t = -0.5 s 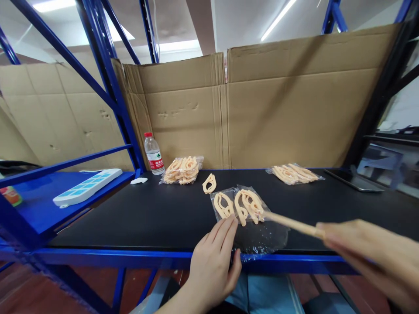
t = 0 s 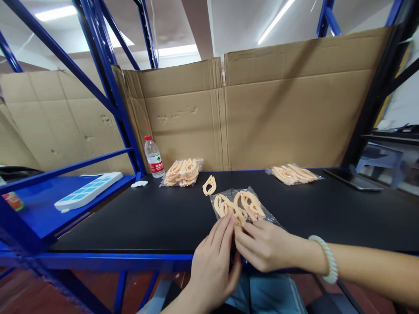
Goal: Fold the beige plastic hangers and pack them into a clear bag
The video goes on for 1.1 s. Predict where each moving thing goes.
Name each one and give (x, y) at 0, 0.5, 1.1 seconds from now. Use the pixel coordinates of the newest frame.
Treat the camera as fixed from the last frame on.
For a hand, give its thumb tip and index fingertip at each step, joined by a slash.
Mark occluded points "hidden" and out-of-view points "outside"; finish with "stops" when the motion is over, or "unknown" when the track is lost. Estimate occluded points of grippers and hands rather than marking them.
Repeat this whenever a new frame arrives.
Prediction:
folded beige plastic hanger: (232, 213) (223, 206) (223, 206)
folded beige plastic hanger: (209, 185) (209, 185) (217, 178)
right hand: (241, 248)/(237, 239) (243, 197)/(235, 199) (226, 180)/(224, 177)

